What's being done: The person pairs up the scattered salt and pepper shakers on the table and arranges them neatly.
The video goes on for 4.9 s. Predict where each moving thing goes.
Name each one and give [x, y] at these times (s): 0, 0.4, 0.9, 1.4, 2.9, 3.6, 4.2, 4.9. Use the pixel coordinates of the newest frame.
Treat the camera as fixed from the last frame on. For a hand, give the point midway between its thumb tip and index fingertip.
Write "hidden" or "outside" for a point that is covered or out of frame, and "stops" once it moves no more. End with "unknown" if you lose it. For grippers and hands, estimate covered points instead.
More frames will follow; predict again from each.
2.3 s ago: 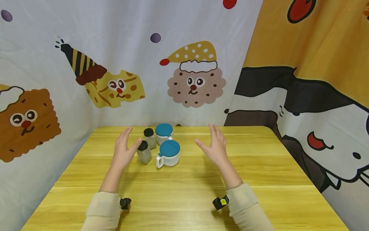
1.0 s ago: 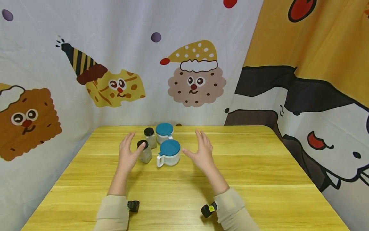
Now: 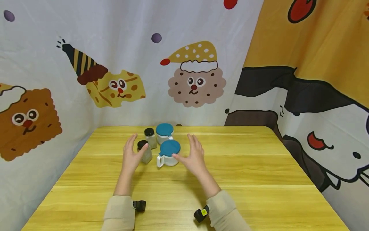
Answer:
right hand: [181, 144] [179, 146] [175, 147] [174, 148] stops

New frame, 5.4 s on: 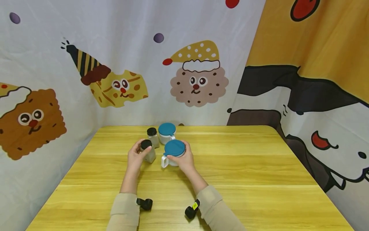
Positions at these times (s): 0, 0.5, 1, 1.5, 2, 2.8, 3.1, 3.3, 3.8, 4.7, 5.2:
glass shaker with black cap: [148, 151] [149, 151] [150, 151] [153, 150] [156, 150] [160, 150] [162, 150] [163, 150] [168, 151] [177, 155] [181, 156]
white seasoning pot with blue lid: [175, 153] [176, 154] [177, 153] [178, 153] [181, 152] [186, 152] [189, 152] [191, 152] [196, 153] [205, 156] [212, 157]
left hand: [148, 143] [149, 142] [151, 142] [154, 142] [156, 142] [161, 142] [163, 142] [165, 142] [170, 144] [180, 147] [185, 148]
right hand: [175, 148] [176, 149] [177, 149] [179, 149] [182, 148] [187, 148] [190, 148] [192, 149] [197, 149] [207, 153] [214, 154]

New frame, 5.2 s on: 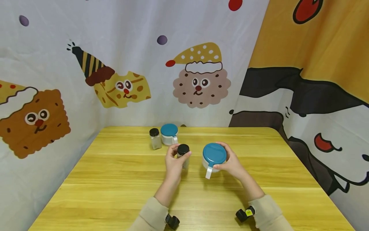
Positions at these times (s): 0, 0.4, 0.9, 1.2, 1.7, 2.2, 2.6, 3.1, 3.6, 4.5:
glass shaker with black cap: [183, 157] [186, 156] [192, 157] [195, 158] [200, 158] [206, 159] [209, 160] [214, 161] [216, 163] [222, 165]
white seasoning pot with blue lid: [214, 158] [219, 158] [226, 159] [229, 160] [234, 160] [238, 161] [241, 161] [243, 163] [245, 164] [246, 167]
left hand: [187, 149] [190, 149] [196, 149] [200, 150] [204, 151] [210, 152] [214, 152] [219, 154] [222, 155] [228, 158]
right hand: [216, 155] [222, 154] [228, 156] [231, 156] [235, 156] unknown

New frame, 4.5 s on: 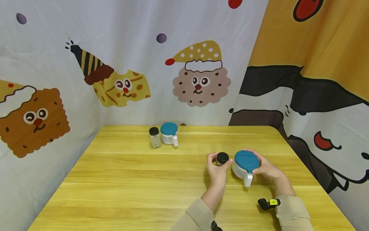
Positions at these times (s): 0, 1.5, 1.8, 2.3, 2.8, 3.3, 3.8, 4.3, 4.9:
right hand: [248, 160] [248, 162] [248, 161] [248, 161] [249, 159] [249, 156] [250, 153] [249, 151] [250, 149]

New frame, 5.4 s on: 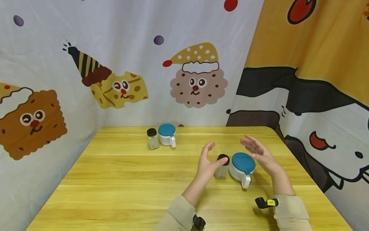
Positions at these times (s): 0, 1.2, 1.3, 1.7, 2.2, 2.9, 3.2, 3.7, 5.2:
left hand: [222, 149] [210, 147] [208, 146] [201, 145] [190, 142] [179, 137] [173, 136] [164, 133] [153, 134]
right hand: [249, 144] [247, 138] [246, 139] [244, 139] [239, 140] [234, 141] [232, 141] [225, 141] [202, 140]

